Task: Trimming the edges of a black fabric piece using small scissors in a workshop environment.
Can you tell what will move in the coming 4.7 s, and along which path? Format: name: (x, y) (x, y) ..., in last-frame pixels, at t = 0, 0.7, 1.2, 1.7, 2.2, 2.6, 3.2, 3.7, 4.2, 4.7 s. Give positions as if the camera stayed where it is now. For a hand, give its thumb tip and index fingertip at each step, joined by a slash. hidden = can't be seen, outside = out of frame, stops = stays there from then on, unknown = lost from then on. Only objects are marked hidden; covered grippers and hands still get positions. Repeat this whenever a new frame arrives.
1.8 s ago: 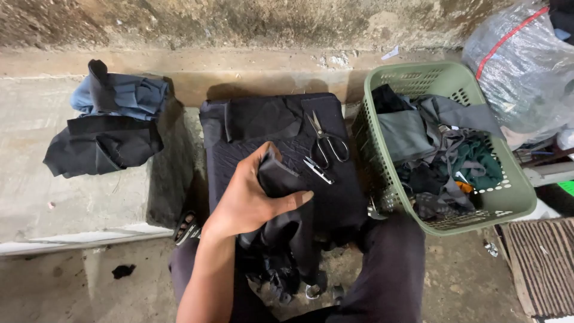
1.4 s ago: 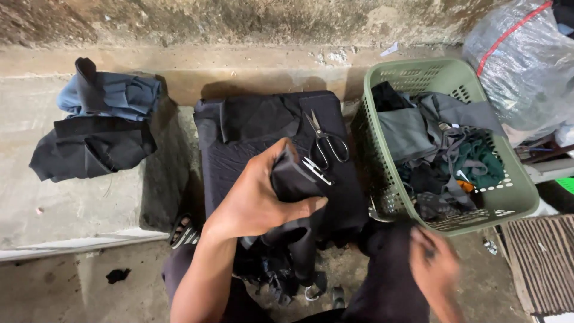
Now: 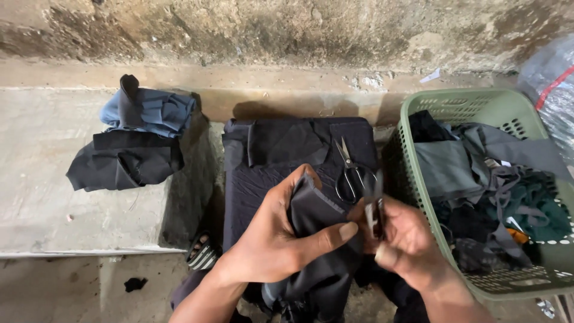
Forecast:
black fabric piece with stitched edge: (321, 224) (326, 245) (304, 217) (300, 220) (299, 220) (298, 218) (298, 215) stops
small thread snips: (376, 214) (411, 221) (392, 209) (372, 210) (367, 212) (348, 231) (345, 228) (341, 228) stops
left hand: (352, 224)/(332, 207) (331, 213)/(296, 216) (333, 224)/(276, 209) (332, 231)/(282, 208) (332, 232)/(285, 211) (333, 231)/(283, 212) (333, 228)/(291, 211) (331, 227)/(288, 208) stops
right hand: (373, 244)/(357, 222) (379, 220)/(382, 234) (411, 213)/(370, 198) (384, 221)/(355, 212) (370, 222)/(355, 203) (364, 236)/(340, 225) (361, 233)/(357, 247) (358, 232)/(352, 240) stops

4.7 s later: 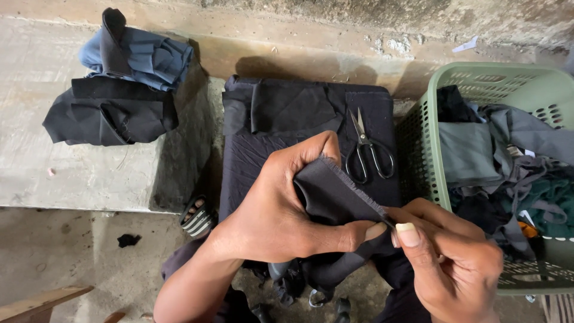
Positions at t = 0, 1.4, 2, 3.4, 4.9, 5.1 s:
left hand: (381, 225)/(331, 195) (380, 224)/(350, 196) (380, 222)/(344, 195) (381, 220)/(346, 194) (379, 218)/(342, 188) (380, 217)/(355, 187)
right hand: (402, 230)/(394, 238) (403, 226)/(411, 258) (400, 225)/(409, 254) (401, 222)/(425, 265) (403, 221)/(409, 250) (402, 220)/(416, 254)

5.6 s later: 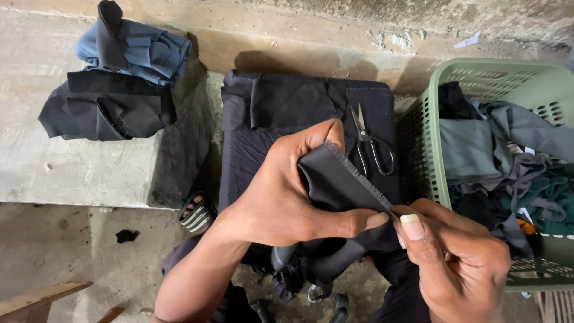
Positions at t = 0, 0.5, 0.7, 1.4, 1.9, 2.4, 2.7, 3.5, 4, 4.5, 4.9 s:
left hand: (385, 216)/(352, 186) (383, 213)/(351, 181) (385, 213)/(348, 184) (384, 215)/(343, 182) (383, 213)/(352, 184) (382, 216)/(342, 183) (381, 218)/(338, 182) (382, 217)/(329, 180) (382, 220)/(337, 187) (381, 222)/(353, 188) (383, 223)/(338, 188)
right hand: (403, 218)/(419, 249) (403, 218)/(412, 246) (402, 217)/(423, 252) (400, 218)/(425, 256) (402, 216)/(413, 252) (399, 217)/(420, 252) (399, 217)/(419, 256) (400, 214)/(412, 256) (399, 215)/(411, 262) stops

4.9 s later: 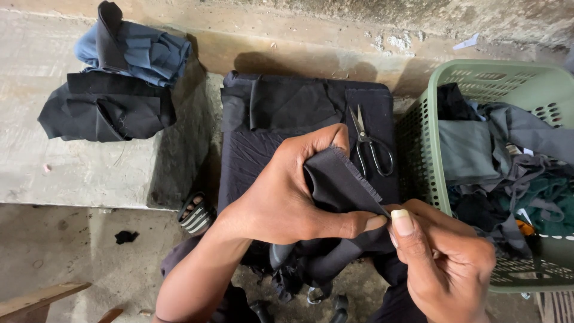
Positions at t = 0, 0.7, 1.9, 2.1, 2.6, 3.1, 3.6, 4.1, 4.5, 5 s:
black fabric piece with stitched edge: (340, 192) (342, 193) (344, 194) (344, 195) (343, 192) (343, 193) (343, 192) (344, 193) (335, 187) (349, 217)
small thread snips: (387, 215) (389, 218) (385, 211) (384, 209) (385, 211) (383, 208) (384, 210) (384, 209) (393, 214) (469, 213)
left hand: (381, 222)/(337, 188) (381, 222)/(331, 186) (383, 225)/(341, 189) (382, 225)/(340, 189) (382, 223)/(334, 186) (382, 223)/(336, 185) (381, 223)/(335, 185) (381, 223)/(335, 186) (375, 205)/(327, 175) (348, 170)/(299, 169)
right hand: (396, 217)/(414, 260) (399, 215)/(406, 260) (394, 212)/(403, 262) (394, 213)/(410, 262) (394, 212)/(415, 262) (392, 213)/(412, 261) (391, 212)/(409, 260) (392, 213)/(411, 259) (367, 218)/(363, 214) (415, 204)/(426, 212)

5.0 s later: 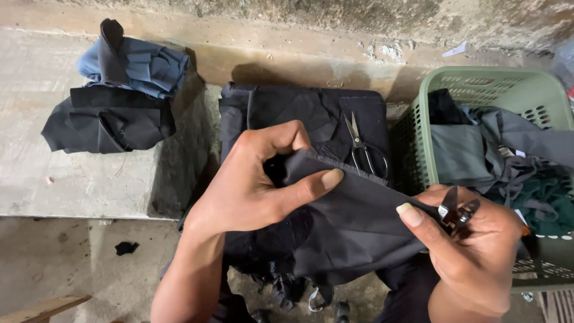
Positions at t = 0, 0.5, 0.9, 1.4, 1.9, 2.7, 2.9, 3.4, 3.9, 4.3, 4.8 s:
black fabric piece with stitched edge: (341, 220) (340, 214) (348, 227) (344, 232) (335, 198) stops
small thread snips: (456, 214) (463, 203) (450, 205) (420, 207) (385, 214) (383, 213) stops
left hand: (336, 175)/(291, 176) (334, 151)/(327, 142) (374, 188)/(332, 160) (367, 201)/(314, 171) (370, 219)/(322, 178) stops
right hand: (405, 207)/(416, 214) (415, 192)/(424, 193) (405, 196)/(412, 197) (432, 215)/(403, 191) (398, 216)/(405, 249) (394, 215)/(418, 251) (393, 217)/(413, 255) (391, 216)/(409, 254) (392, 216)/(393, 249) (391, 215)/(407, 254) (389, 212)/(416, 257)

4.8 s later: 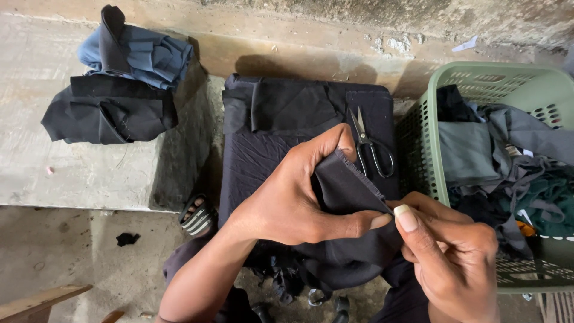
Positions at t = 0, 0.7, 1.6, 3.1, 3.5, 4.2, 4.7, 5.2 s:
small thread snips: (390, 211) (390, 211) (389, 208) (388, 206) (388, 207) (386, 206) (387, 206) (411, 211)
left hand: (385, 219)/(334, 177) (382, 218)/(332, 176) (384, 216)/(339, 179) (384, 220)/(339, 181) (385, 219)/(345, 182) (385, 222)/(347, 183) (385, 221)/(350, 185) (379, 206)/(330, 167)
right hand: (401, 212)/(428, 259) (402, 213)/(426, 262) (399, 212)/(439, 255) (396, 210)/(426, 259) (396, 212)/(437, 254) (394, 211)/(422, 256) (395, 208)/(419, 256) (384, 216)/(374, 191)

